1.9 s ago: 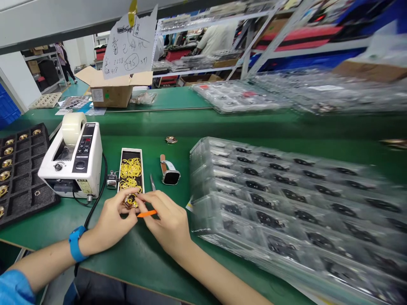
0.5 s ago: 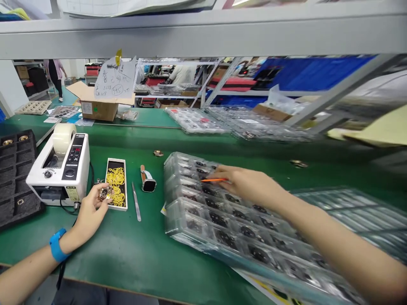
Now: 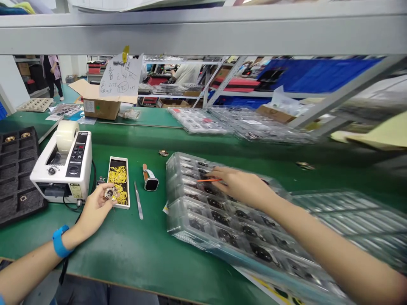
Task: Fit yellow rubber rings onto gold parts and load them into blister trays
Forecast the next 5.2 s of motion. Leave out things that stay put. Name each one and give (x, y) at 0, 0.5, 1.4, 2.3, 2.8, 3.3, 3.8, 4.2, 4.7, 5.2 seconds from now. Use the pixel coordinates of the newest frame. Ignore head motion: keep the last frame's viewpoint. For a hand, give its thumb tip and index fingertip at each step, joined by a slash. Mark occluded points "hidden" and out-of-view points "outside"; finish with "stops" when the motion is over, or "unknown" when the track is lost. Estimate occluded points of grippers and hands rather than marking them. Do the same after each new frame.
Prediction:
orange plastic stick: (211, 180) (137, 210) (144, 223) (149, 201) (146, 202) (142, 205) (140, 204) (146, 234) (145, 217) (145, 219)
gold watch case: (110, 194) (122, 209) (120, 201) (125, 202) (125, 202) (125, 204) (123, 209) (119, 206) (123, 209) (122, 209)
left hand: (116, 201)/(116, 187) (122, 199)/(128, 207) (126, 199)/(126, 209) (127, 210)/(131, 191) (130, 211)/(132, 193) (131, 206)/(128, 197) (128, 205)/(125, 202) (121, 206)/(117, 207) (130, 207)/(121, 204) (127, 211)/(128, 203)
right hand: (211, 179)/(207, 180) (132, 200)/(118, 200) (132, 217)/(120, 214) (130, 201)/(130, 206) (130, 200)/(130, 206) (129, 202)/(128, 206) (126, 203)/(127, 208) (128, 218)/(122, 218) (130, 206)/(125, 204) (129, 206)/(125, 205)

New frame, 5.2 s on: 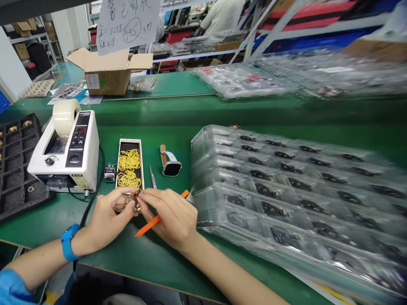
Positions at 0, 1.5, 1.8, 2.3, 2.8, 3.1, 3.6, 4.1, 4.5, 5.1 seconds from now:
orange plastic stick: (162, 214) (162, 216) (156, 218) (162, 219) (164, 207) (163, 206) (165, 204) (162, 201) stops
gold watch case: (133, 202) (135, 200) (136, 198) (129, 204) (131, 200) (132, 193) (134, 193) (133, 196) (132, 196) (142, 199)
piece of clear tape: hidden hidden hidden hidden hidden hidden (55, 188) (55, 188) (45, 189) (143, 199)
left hand: (139, 204)/(140, 193) (133, 205)/(139, 194) (137, 198)/(132, 196) (138, 208)/(129, 205) (140, 200)/(132, 205) (127, 194)/(133, 197) (82, 202)/(89, 199) (57, 199)/(65, 206) (51, 186)/(55, 193) (138, 194)/(128, 205)
right hand: (141, 198)/(135, 197) (141, 200)/(138, 202) (142, 198)/(141, 194) (136, 205)/(144, 221) (139, 197)/(149, 216) (137, 191)/(143, 208) (137, 197)/(146, 209) (138, 198)/(143, 208) (138, 198)/(142, 207) (149, 196)/(149, 204)

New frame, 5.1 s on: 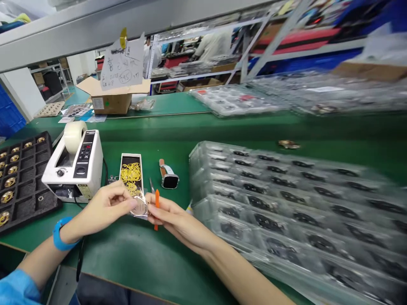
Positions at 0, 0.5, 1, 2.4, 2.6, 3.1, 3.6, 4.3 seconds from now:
gold watch case: (139, 206) (138, 208) (139, 208) (136, 217) (136, 218) (136, 216) (131, 195) (129, 200)
piece of clear tape: (139, 206) (138, 210) (139, 209) (135, 216) (135, 218) (136, 216) hidden hidden
left hand: (135, 201)/(127, 211) (136, 208)/(131, 218) (136, 210)/(131, 220) (153, 232)/(157, 213) (154, 235)/(159, 218) (151, 231)/(154, 203) (131, 188)/(135, 187) (136, 199)/(133, 191)
right hand: (144, 203)/(147, 212) (144, 205)/(145, 214) (145, 205)/(146, 216) (144, 212)/(144, 221) (143, 212)/(143, 225) (143, 205)/(141, 218) (141, 197)/(148, 214) (142, 196)/(148, 205)

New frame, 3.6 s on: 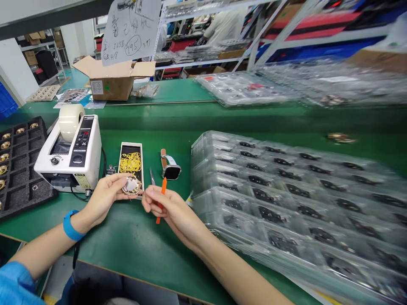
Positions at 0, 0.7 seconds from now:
left hand: (132, 178)/(135, 177) (137, 189)/(133, 181)
right hand: (143, 187)/(149, 205) (143, 186)/(148, 196)

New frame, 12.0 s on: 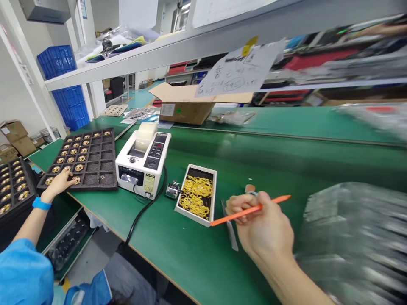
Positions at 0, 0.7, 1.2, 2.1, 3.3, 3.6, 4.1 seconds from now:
orange plastic stick: hidden (242, 207) (283, 223) (265, 231) (287, 239) (296, 234) (223, 223)
gold watch case: (75, 180) (140, 194) (208, 187) (206, 189) (204, 196) (204, 197) (206, 202)
left hand: (76, 177)/(73, 177) (138, 187)/(133, 187) (210, 185)/(214, 179) (209, 187)/(213, 180) (212, 201)/(209, 189) (215, 201)/(212, 192) (215, 206)/(216, 199)

